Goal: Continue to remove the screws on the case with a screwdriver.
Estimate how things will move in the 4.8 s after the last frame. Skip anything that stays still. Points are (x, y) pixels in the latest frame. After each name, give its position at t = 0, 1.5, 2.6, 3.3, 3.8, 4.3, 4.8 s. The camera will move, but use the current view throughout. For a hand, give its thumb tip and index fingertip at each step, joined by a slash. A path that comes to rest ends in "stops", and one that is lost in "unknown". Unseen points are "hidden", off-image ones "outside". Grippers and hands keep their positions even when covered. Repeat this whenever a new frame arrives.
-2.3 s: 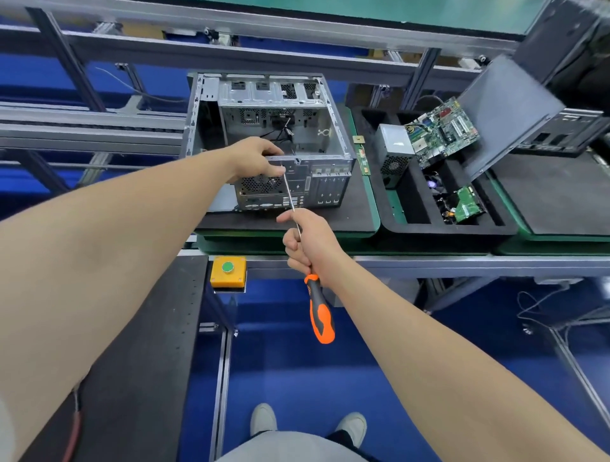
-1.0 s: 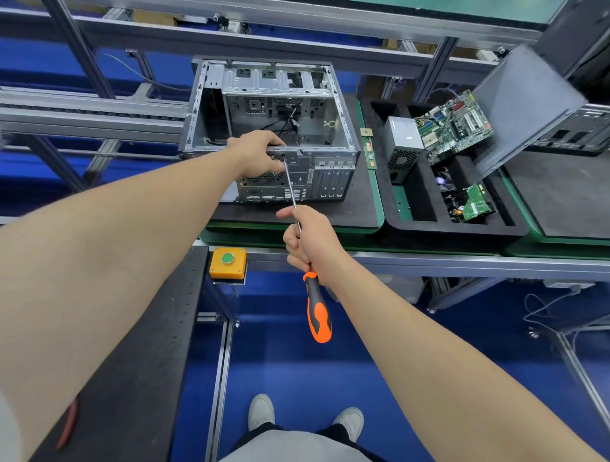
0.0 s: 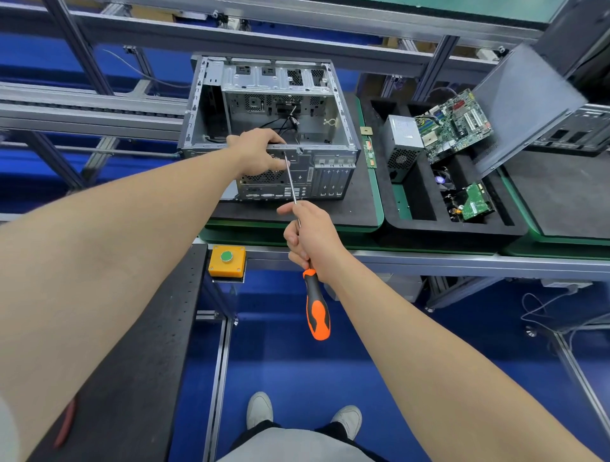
orange and black screwdriver: (308, 266) (324, 254) (301, 260) (298, 263) (310, 260) (313, 260) (307, 266)
left hand: (291, 160)/(283, 143) (286, 158)/(286, 145) (284, 156)/(276, 176) (265, 165)/(285, 142) (284, 161)/(283, 146) (282, 157)/(278, 147) (286, 154)/(279, 150)
right hand: (298, 214)/(279, 215) (310, 215)/(304, 218) (292, 206)/(278, 215) (286, 225)/(275, 248) (297, 225)/(287, 242) (294, 246)/(285, 247) (295, 227)/(281, 244)

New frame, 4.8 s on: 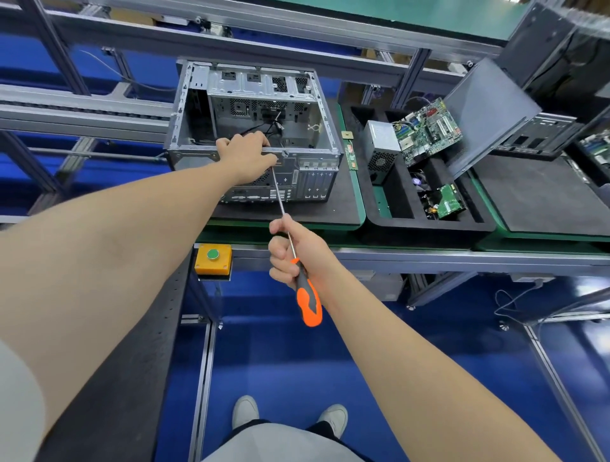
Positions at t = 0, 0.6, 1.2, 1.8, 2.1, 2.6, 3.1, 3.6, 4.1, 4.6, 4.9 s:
left hand: (271, 153)/(265, 150) (267, 153)/(263, 152) (271, 155)/(262, 150) (274, 155)/(261, 147) (271, 157)/(262, 149) (268, 153)/(261, 148) (272, 155)/(261, 149) (275, 159)/(261, 148) stops
right hand: (282, 221)/(269, 236) (276, 236)/(268, 237) (285, 221)/(268, 217) (294, 245)/(290, 237) (278, 232)/(259, 224) (275, 234)/(264, 236) (284, 223)/(266, 223) (293, 233)/(278, 234) (285, 233)/(266, 225) (299, 250)/(296, 241) (281, 233)/(265, 233)

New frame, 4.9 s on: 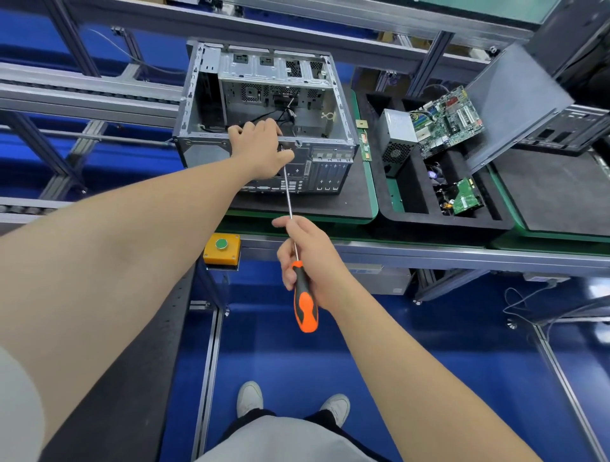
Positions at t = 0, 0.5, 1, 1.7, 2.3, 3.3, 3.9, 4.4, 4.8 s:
orange and black screwdriver: (296, 259) (294, 258) (307, 258) (319, 255) (305, 252) (303, 258) (311, 257) (317, 255) (320, 255)
right hand: (292, 226)/(275, 226) (277, 231)/(264, 233) (290, 235)/(287, 243) (316, 245)/(312, 238) (289, 223)/(270, 220) (300, 232)/(287, 239) unknown

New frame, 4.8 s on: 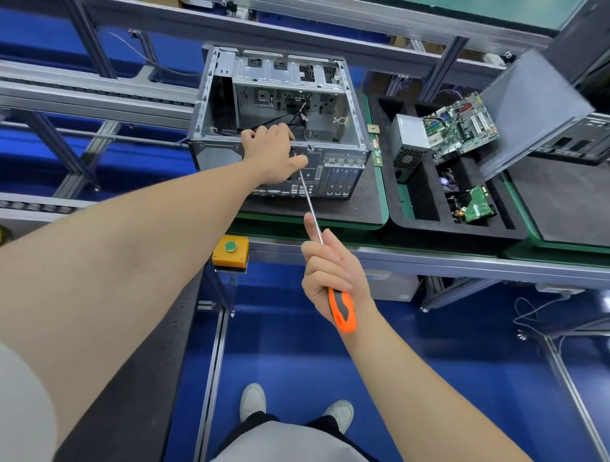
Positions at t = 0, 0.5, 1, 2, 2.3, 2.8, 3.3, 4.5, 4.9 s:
orange and black screwdriver: (330, 261) (334, 261) (318, 259) (313, 261) (317, 261) (303, 258) (294, 261) (315, 258) (323, 258)
left hand: (300, 159)/(287, 143) (309, 161)/(287, 142) (299, 156)/(286, 141) (296, 161)/(302, 162) (296, 166)/(303, 157) (294, 171)/(302, 155) (294, 157)/(302, 155) stops

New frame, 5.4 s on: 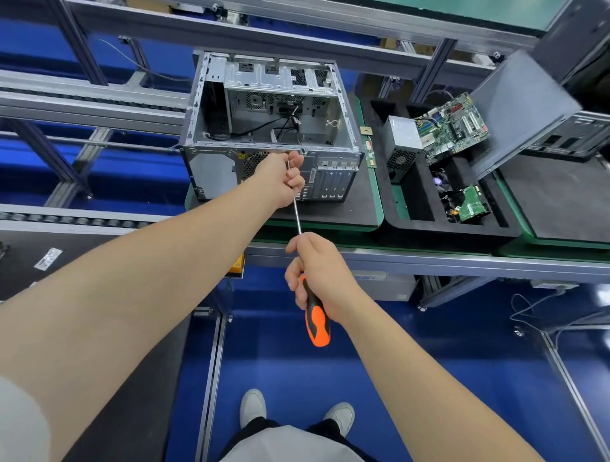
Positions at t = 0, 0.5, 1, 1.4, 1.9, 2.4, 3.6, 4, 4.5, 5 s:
orange and black screwdriver: (305, 264) (319, 260) (324, 261) (324, 259) (322, 261) (303, 267) (309, 266) (345, 249) (438, 235) (441, 225)
left hand: (290, 164)/(296, 158) (291, 162)/(296, 157) (296, 163)/(300, 161) (299, 165)/(298, 161) (295, 165)/(299, 160) (290, 165)/(299, 157) (298, 160)/(305, 160) (342, 179)/(345, 182) (412, 198)/(412, 200) (411, 187)/(410, 202)
right hand: (305, 247)/(291, 253) (306, 229)/(296, 239) (315, 248)/(317, 244) (311, 232)/(292, 231) (316, 244)/(319, 242) (293, 242)/(279, 244) (299, 242)/(292, 251) (339, 225)/(328, 227) (434, 218)/(424, 215) (441, 208)/(428, 209)

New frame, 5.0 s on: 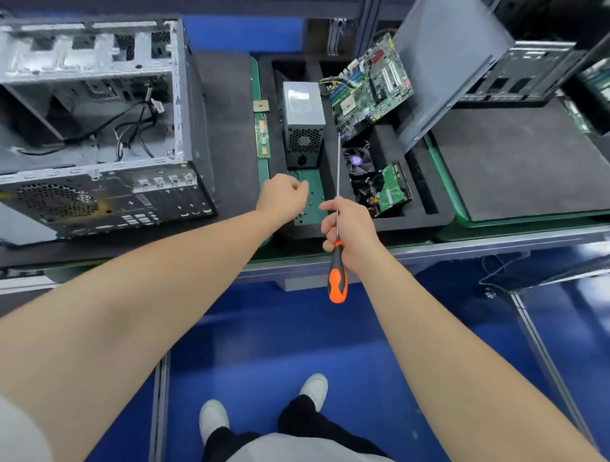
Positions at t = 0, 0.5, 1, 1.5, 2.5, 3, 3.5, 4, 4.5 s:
orange and black screwdriver: (337, 231) (157, 227) outside (3, 370) outside outside outside outside outside
left hand: (303, 182)/(306, 201) (129, 99)/(141, 86) outside outside/(11, 203) outside/(8, 208) outside outside outside/(18, 166) outside/(21, 165)
right hand: (336, 208)/(320, 211) (135, 198)/(129, 213) outside outside outside outside outside outside outside

